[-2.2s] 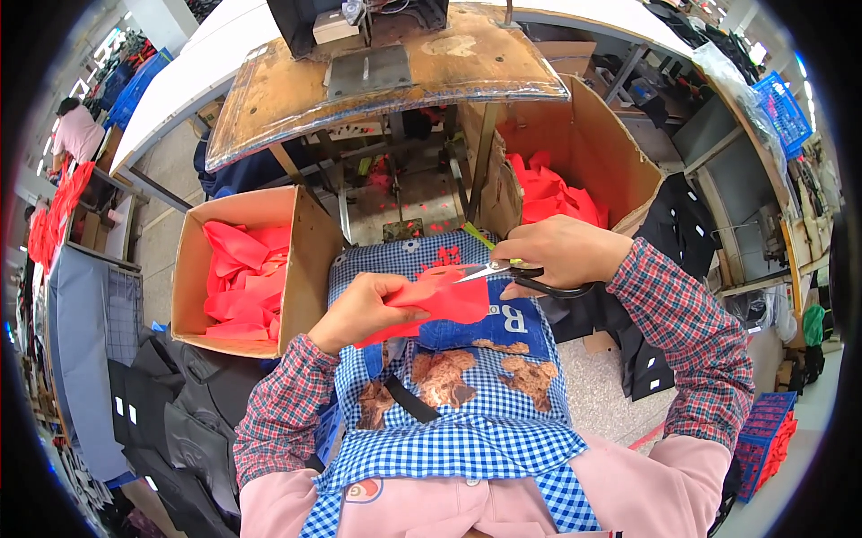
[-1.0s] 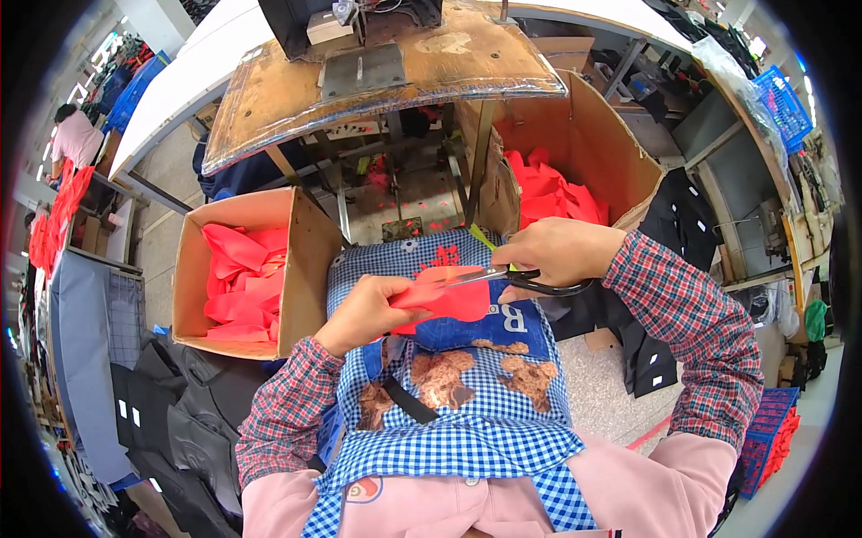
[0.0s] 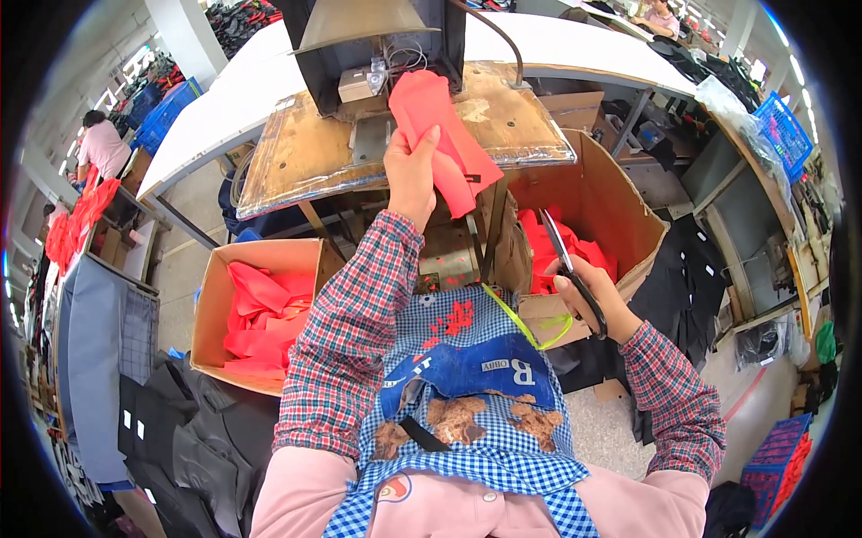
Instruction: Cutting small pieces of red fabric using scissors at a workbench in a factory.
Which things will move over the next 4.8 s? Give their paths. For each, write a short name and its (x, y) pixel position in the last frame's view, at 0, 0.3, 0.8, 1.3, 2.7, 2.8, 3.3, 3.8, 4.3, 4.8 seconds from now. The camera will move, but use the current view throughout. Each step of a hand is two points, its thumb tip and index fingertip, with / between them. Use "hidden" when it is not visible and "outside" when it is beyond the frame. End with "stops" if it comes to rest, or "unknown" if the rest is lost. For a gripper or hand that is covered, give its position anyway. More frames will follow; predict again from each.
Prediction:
black-handled scissors: (568, 269) (567, 270) (568, 274) (564, 280) (509, 322) (514, 323) (499, 345) (493, 348) (454, 337) (452, 335)
red fabric piece: (442, 141) (433, 134) (430, 128) hidden hidden hidden hidden hidden hidden hidden
red fabric piece: hidden hidden hidden hidden hidden hidden hidden (296, 317) (280, 303) (392, 334)
left hand: (434, 127)/(429, 120) (421, 117)/(415, 112) (419, 111)/(413, 106) unknown
right hand: (554, 281)/(555, 278) (556, 280)/(551, 276) (555, 286)/(554, 282) (553, 292)/(551, 286) (503, 344)/(507, 312) (504, 346)/(508, 314) (487, 360)/(491, 331) (477, 362)/(481, 331) (435, 356)/(439, 324) (435, 353)/(434, 321)

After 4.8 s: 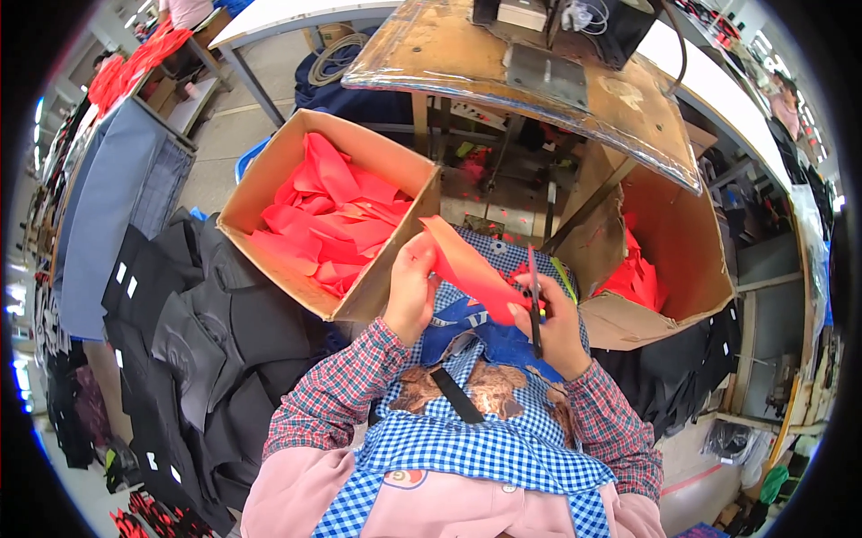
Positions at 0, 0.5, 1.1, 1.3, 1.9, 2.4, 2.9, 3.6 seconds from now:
black-handled scissors: (535, 299) (541, 320) (588, 306) (583, 311) (583, 319) (585, 319) (603, 279) (597, 323)
red fabric piece: (470, 272) (457, 344) (475, 315) (475, 315) (477, 320) (477, 317) (464, 243) (473, 39)
left hand: (423, 242)/(420, 222) (491, 333)/(495, 333) (495, 311)/(499, 306) (495, 311)/(500, 303) (493, 316)/(502, 306) (498, 314)/(505, 305) (479, 244)/(496, 220) (497, 44)/(516, 19)
right hand: (511, 310)/(521, 277) (525, 335)/(521, 299) (574, 325)/(582, 285) (575, 333)/(580, 293) (572, 337)/(573, 306) (577, 333)/(582, 315) (586, 287)/(589, 267) (583, 326)/(583, 315)

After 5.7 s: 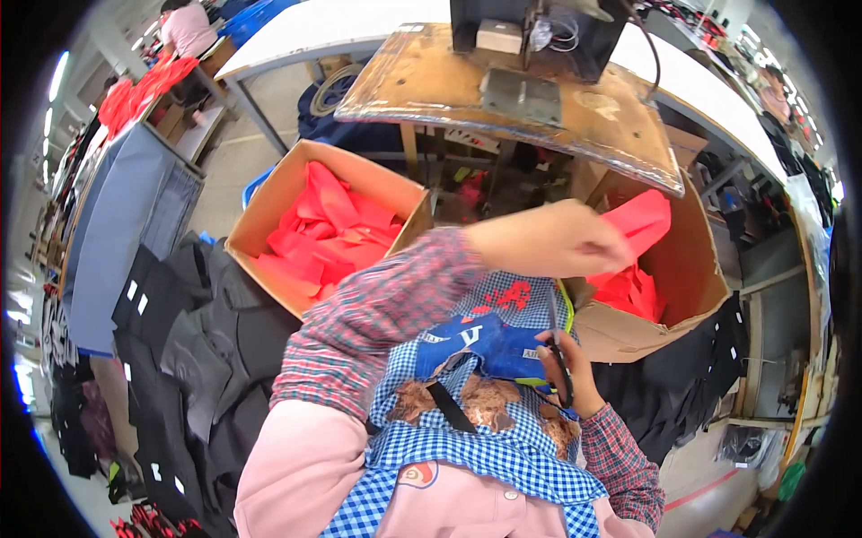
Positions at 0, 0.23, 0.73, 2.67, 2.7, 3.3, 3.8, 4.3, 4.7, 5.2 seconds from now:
black-handled scissors: (558, 355) (565, 349) (561, 349) (553, 316) (554, 316) (555, 335) (562, 335) (562, 326) (571, 303) (563, 340)
red fabric piece: hidden hidden hidden (460, 333) (461, 333) (464, 342) (468, 338) (469, 334) (461, 178) (475, 48)
left hand: (613, 272)/(619, 267) (380, 212)/(383, 207) (361, 272)/(355, 259) (465, 323)/(473, 324) (466, 326)/(474, 326) (470, 333)/(481, 328) (470, 330)/(479, 325) (471, 326)/(481, 321) (433, 208)/(451, 178) (458, 77)/(474, 44)
right hand: (529, 356)/(530, 344) (550, 346)/(549, 340) (544, 345)/(543, 337) (547, 337)/(553, 299) (549, 338)/(553, 299) (550, 352)/(546, 321) (552, 350)/(561, 333) (553, 342)/(558, 320) (555, 310)/(557, 304) (549, 345)/(549, 340)

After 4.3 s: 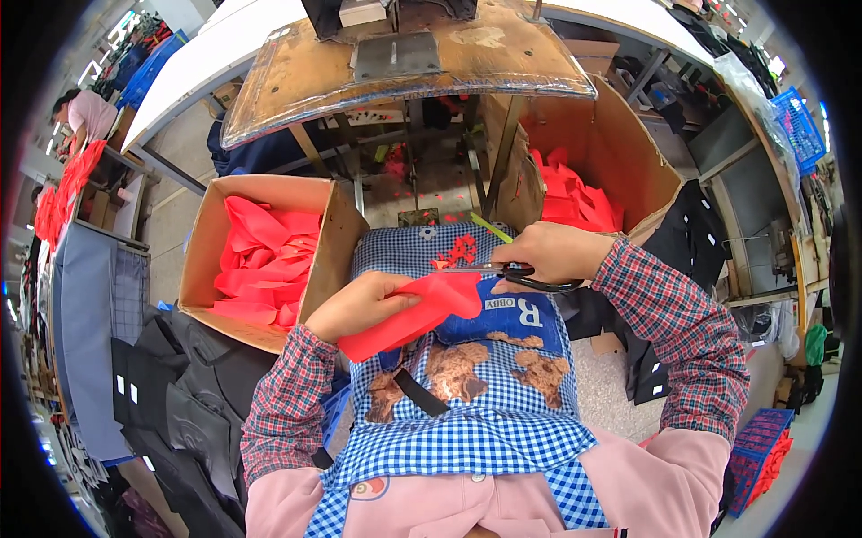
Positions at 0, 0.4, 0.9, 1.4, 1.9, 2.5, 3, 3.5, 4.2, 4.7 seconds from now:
black-handled scissors: (506, 270) (508, 245) (514, 284) (511, 289) (505, 295) (504, 296) (504, 299) (499, 302) (487, 322) (502, 292)
red fabric piece: (415, 309) (350, 159) (327, 29) (334, 9) (333, 8) (335, 7) (337, 10) (336, 21) (606, 149) hidden
left hand: (412, 301)/(423, 293) (333, 199)/(340, 163) (319, 63)/(325, 25) (329, 41)/(333, 6) (331, 39)/(337, 5) (336, 35)/(337, 12) (332, 41)/(336, 14) (331, 49)/(335, 22) (604, 142)/(583, 86) (260, 255)/(253, 245)
right hand: (501, 290)/(501, 265) (492, 257)/(494, 249) (500, 294)/(500, 288) (498, 301)/(495, 293) (494, 309)/(493, 301) (492, 311)/(492, 304) (491, 312)/(490, 305) (487, 316)/(486, 307) (476, 337)/(473, 321) (488, 295)/(483, 293)

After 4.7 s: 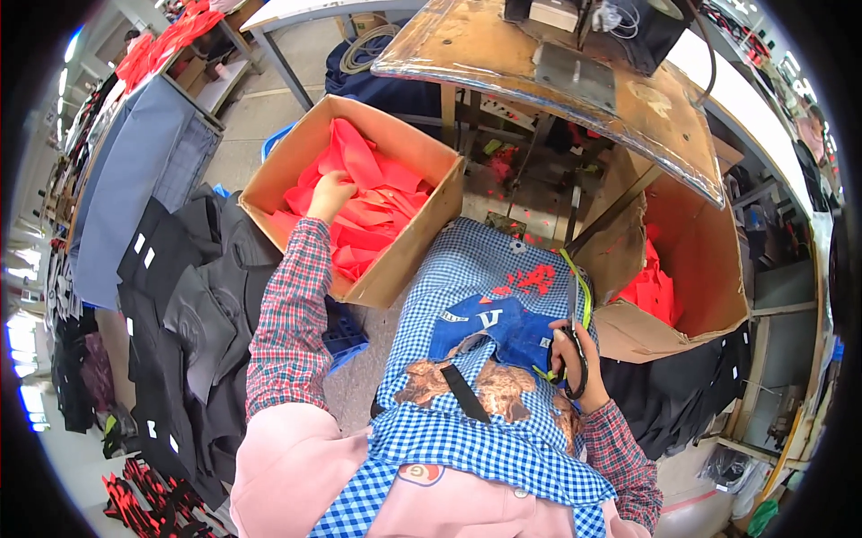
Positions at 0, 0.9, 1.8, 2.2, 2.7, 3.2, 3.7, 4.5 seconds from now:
black-handled scissors: (570, 336) (575, 294) (575, 286) (597, 301) (588, 317) (584, 325) (583, 328) (587, 316)
red fabric piece: (353, 182) (432, 188) (530, 262) (500, 295) (500, 314) (500, 316) (499, 317) (490, 113)
left hand: (354, 186)/(350, 173) (398, 176)/(409, 176) (496, 297)/(511, 265) (503, 287)/(511, 282) (499, 312)/(510, 303) (497, 312)/(512, 305) (495, 314)/(507, 307) (472, 153)/(498, 122)
right hand: (558, 334)/(552, 329) (550, 291)/(559, 272) (560, 276)/(555, 271) (578, 311)/(592, 286) (580, 340)/(583, 299) (574, 344)/(578, 318) (574, 349)/(583, 331) (571, 326)/(581, 307)

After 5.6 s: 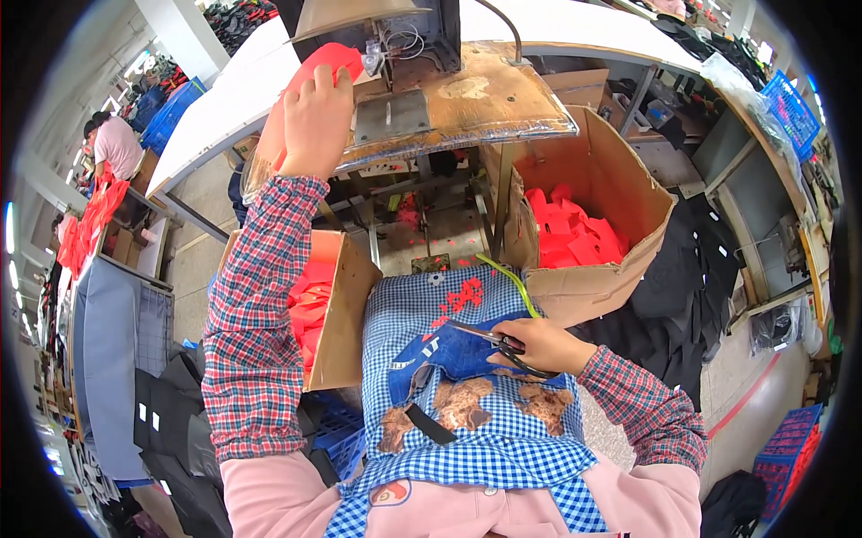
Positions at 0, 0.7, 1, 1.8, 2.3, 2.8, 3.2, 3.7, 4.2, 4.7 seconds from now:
black-handled scissors: (501, 344) (498, 349) (493, 356) (499, 341) (490, 346) (484, 316) (471, 294) (485, 289) (497, 298) (485, 309)
red fabric piece: (321, 78) (327, 84) (421, 167) hidden hidden hidden hidden hidden hidden hidden
red fabric piece: hidden hidden hidden hidden (277, 335) (309, 296) (425, 348) (453, 297) (411, 341) (415, 348)
left hand: (333, 99)/(338, 71) (331, 112)/(336, 82) (404, 200)/(426, 176) (287, 294)/(264, 288) (300, 340)/(297, 335) (304, 283)/(312, 274) (441, 316)/(449, 309) (432, 329)/(436, 297) (411, 333)/(423, 321) (415, 340)/(429, 325)
right hand: (495, 364)/(497, 337) (490, 371)/(495, 342) (485, 377)/(487, 351) (486, 359)/(490, 339) (478, 364)/(482, 342) (469, 335)/(475, 316) (454, 318)/(453, 296) (468, 291)/(461, 293) (494, 317)/(493, 280) (494, 335)/(488, 301)

